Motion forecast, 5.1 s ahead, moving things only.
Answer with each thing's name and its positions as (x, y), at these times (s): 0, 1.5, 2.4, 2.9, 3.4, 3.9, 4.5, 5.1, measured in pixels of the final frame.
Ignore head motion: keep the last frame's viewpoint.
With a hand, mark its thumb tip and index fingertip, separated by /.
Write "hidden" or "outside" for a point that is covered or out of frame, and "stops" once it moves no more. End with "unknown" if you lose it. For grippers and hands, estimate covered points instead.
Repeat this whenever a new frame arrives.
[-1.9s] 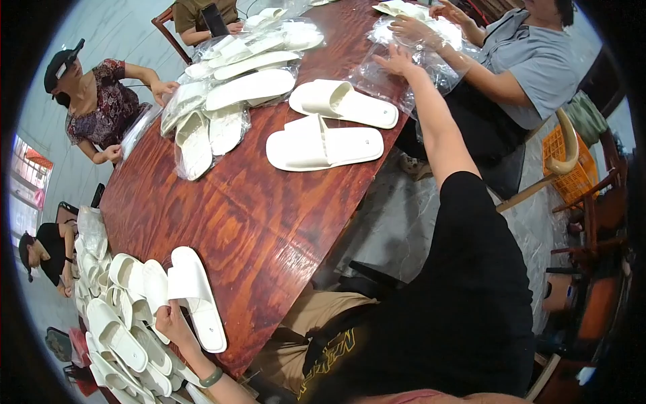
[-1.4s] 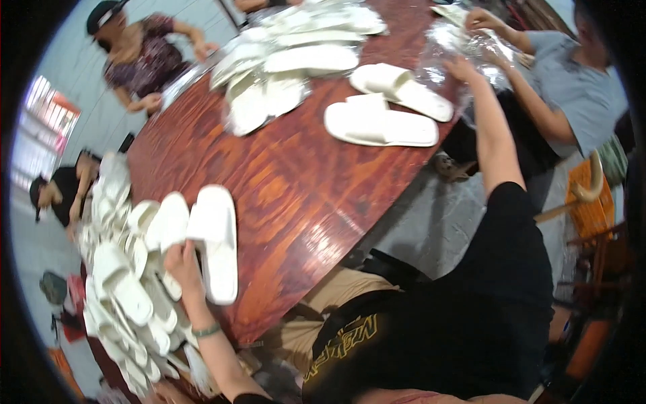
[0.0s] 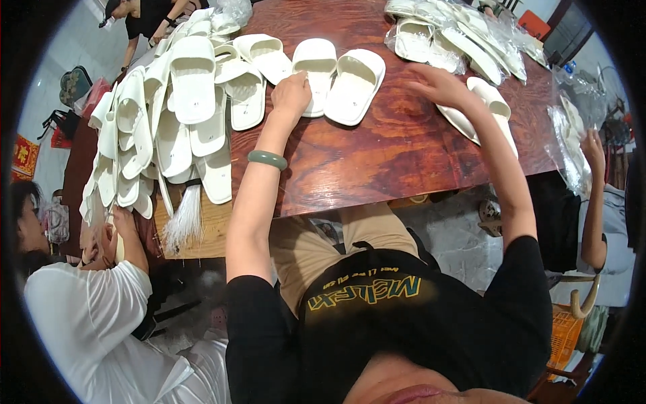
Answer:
white slide slipper: (314, 76) (310, 96) (315, 106) (315, 102) (317, 99) (318, 98) (320, 100) (274, 137)
white slide slipper: (355, 86) (355, 86) (355, 86) (355, 86) (355, 86) (355, 86) (355, 86) (394, 110)
thin clear plastic tie: hidden (329, 103) (329, 119) hidden hidden hidden hidden (328, 155)
left hand: (307, 79)/(303, 82) (331, 115)/(333, 112) (310, 103)/(318, 108) (322, 103)/(328, 95) (324, 92)/(324, 83) (325, 95)/(324, 85) (329, 100)/(331, 87) (322, 111)/(329, 106)
right hand: (411, 85)/(410, 69) (328, 101)/(326, 106) (346, 80)/(333, 79) (340, 86)/(330, 83) (341, 88)/(331, 87) (341, 87)/(332, 83) (354, 76)/(351, 77) (384, 63)/(381, 67)

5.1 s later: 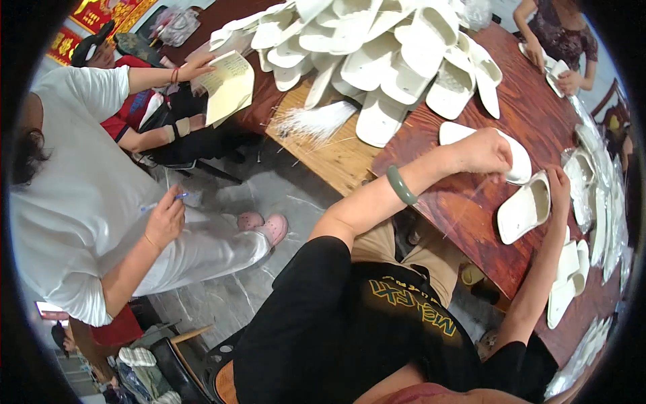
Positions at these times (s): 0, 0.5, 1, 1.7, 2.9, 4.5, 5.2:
white slide slipper: (490, 151) (490, 151) (490, 151) (490, 151) (490, 151) (488, 161) (485, 165)
thin clear plastic tie: (474, 194) hidden hidden hidden (491, 177) (523, 134) (518, 131)
left hand: (500, 162)/(506, 163) (532, 190)/(530, 186) (545, 186)/(544, 181) (549, 158)/(539, 153) (522, 149)/(507, 143) (519, 123)/(523, 118) (510, 123)/(513, 127)
right hand: (550, 169)/(546, 169) (555, 170)/(550, 168) (558, 177)/(555, 169) (564, 190)/(559, 181) (521, 217)/(522, 220) (521, 148)/(517, 148) (517, 144)/(512, 137)

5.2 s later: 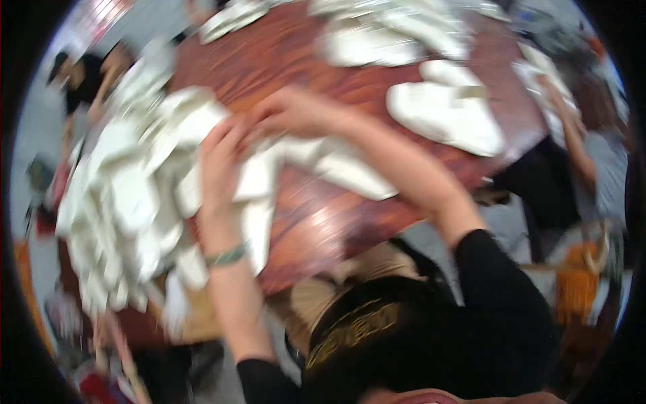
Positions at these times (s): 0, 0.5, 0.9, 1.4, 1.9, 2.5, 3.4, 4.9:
white slide slipper: (257, 197) (271, 212) stops
thin clear plastic tie: (251, 116) (247, 119) (244, 122) (248, 127) (253, 130) (266, 124) (270, 123) (256, 133)
left hand: (239, 123)/(246, 118) (242, 129)/(239, 140) (232, 135)/(237, 131) (238, 135)/(244, 130) (249, 136)/(253, 131) (257, 132)/(260, 128) (260, 131)/(262, 127) (251, 138)/(255, 133)
right hand: (261, 129)/(253, 128) (264, 90)/(256, 82) (257, 114)/(251, 116) (258, 129)/(258, 126) (259, 132)/(261, 130) (270, 121)/(272, 122) (276, 116)/(278, 118) (264, 132)/(267, 130)

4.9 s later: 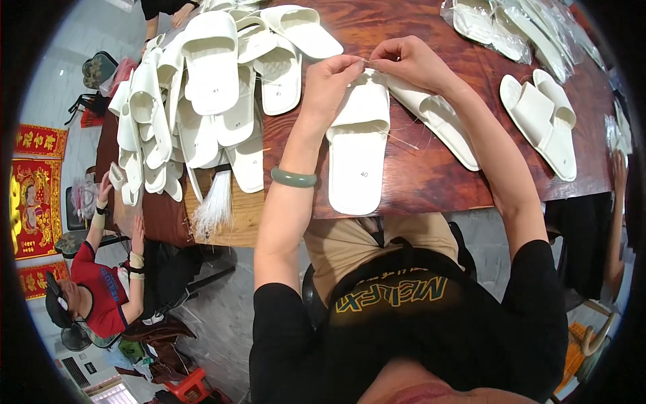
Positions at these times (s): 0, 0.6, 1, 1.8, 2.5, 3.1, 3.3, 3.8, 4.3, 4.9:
white slide slipper: (359, 141) (359, 141) (359, 141) (359, 141) (359, 141) (359, 141) (368, 101) (299, 49) (516, 122) (516, 122)
white slide slipper: (434, 119) (434, 119) (434, 119) (434, 119) (434, 119) (433, 101) (429, 97) (389, 89) (554, 173) (554, 173)
left hand: (361, 64)/(365, 62) (363, 61)/(366, 60) (359, 65)/(362, 63) (349, 37)/(351, 42) (178, 75)/(175, 65) (420, 113)/(377, 103) (411, 91)/(386, 92) (315, 64)/(316, 64) (118, 71)/(114, 75) (115, 82)/(118, 83)
right hand: (375, 64)/(377, 64) (380, 63)/(381, 63) (376, 64)/(376, 62) (364, 56)/(363, 53) (369, 52)/(368, 50) (411, 44)/(408, 49) (413, 37)/(410, 43) (418, 35)/(412, 38) (398, 52)/(397, 50) (358, 83)/(358, 78)

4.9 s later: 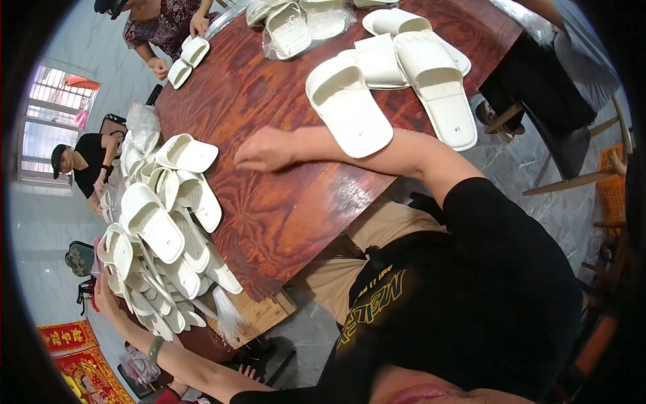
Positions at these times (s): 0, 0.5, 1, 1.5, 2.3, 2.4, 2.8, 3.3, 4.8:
white slide slipper: (347, 104) (347, 104) (355, 146) (311, 182) (267, 198) (272, 191) (290, 173) (283, 175) (283, 175)
white slide slipper: (435, 89) (435, 89) (435, 89) (411, 127) (314, 161) (314, 151) (323, 138) stops
white slide slipper: (380, 63) (380, 63) (380, 63) (355, 74) (339, 97) (339, 93) (361, 77) stops
left hand: (102, 271)/(105, 270) (141, 248)/(125, 241) (329, 137)/(310, 113) (279, 178)/(268, 155) (236, 195)/(231, 184) (244, 186)/(240, 176) (262, 173)/(254, 152) (226, 177)/(226, 166) (269, 262)/(277, 265)
right hand: (243, 170)/(242, 165) (308, 294)/(305, 287) (359, 258)/(349, 255) (434, 118)/(432, 96) (322, 143)/(309, 118) (324, 132)/(317, 111) (336, 121)/(351, 110) (252, 137)/(258, 139) (388, 52)/(389, 62)

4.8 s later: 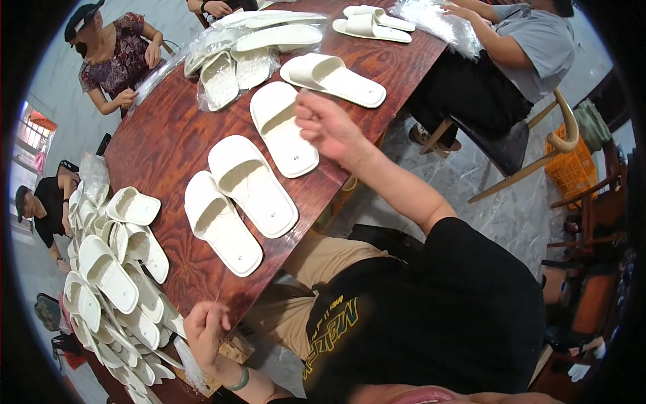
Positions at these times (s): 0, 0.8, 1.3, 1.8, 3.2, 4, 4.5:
thin clear plastic tie: hidden hidden hidden (235, 202) hidden hidden (221, 153)
left hand: (216, 307)/(224, 310) (274, 236)/(252, 211) (243, 252)/(249, 250) (221, 253)/(231, 255) (245, 218)/(247, 201) (199, 164)/(208, 165) (208, 169)/(212, 167)
right hand: (300, 96)/(302, 106) (238, 202)/(227, 205) (234, 226)/(226, 227) (229, 201)/(231, 196) (198, 171)/(199, 173) (184, 159)/(180, 163) (215, 142)/(207, 138)

